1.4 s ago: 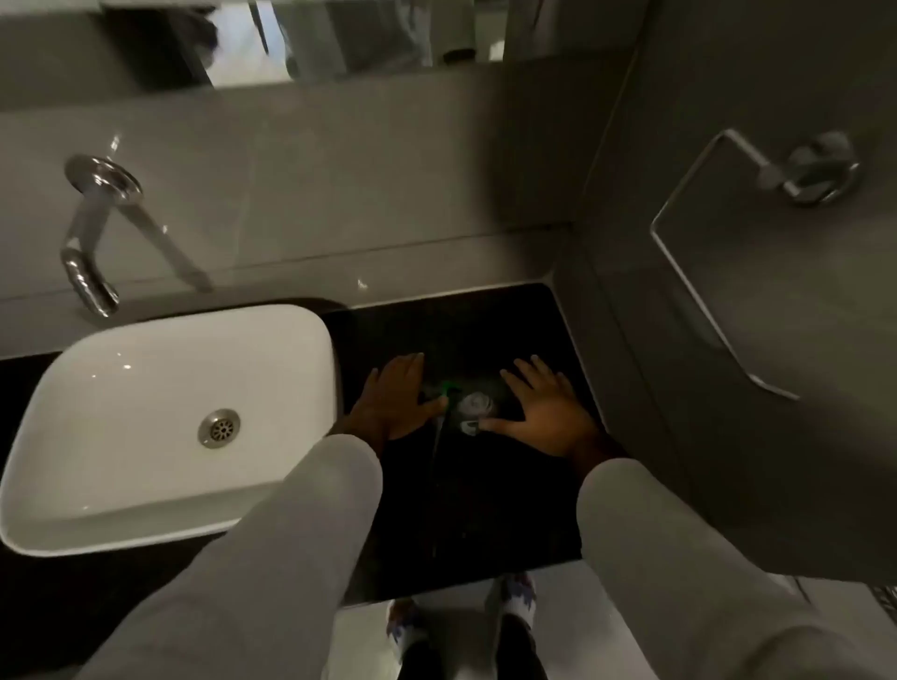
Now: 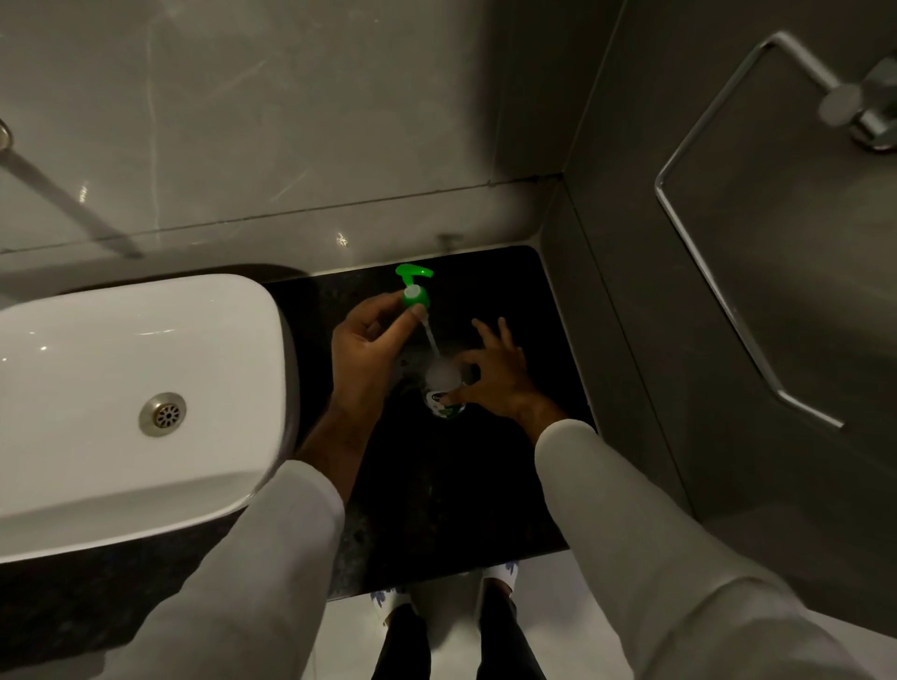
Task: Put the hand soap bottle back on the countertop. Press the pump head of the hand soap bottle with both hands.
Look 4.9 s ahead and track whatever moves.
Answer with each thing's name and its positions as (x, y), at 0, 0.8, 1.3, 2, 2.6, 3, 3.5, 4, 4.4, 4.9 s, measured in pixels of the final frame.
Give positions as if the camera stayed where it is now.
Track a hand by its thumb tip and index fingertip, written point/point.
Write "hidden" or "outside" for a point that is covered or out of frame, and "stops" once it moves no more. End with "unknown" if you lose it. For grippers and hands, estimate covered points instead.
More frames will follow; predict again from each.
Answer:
green soap pump head with tube: (415, 290) (446, 358) (449, 356) (452, 358) (448, 354) (443, 350) (447, 350) (442, 351) (445, 348) (444, 361)
left hand: (414, 312)/(411, 294) (458, 373)/(441, 345) (463, 376)/(434, 325) (454, 378)/(432, 333) (455, 373)/(431, 328) (459, 365)/(448, 353) (455, 365)/(444, 351) (458, 371)/(443, 354) (454, 341)/(429, 339) (440, 368)/(461, 358)

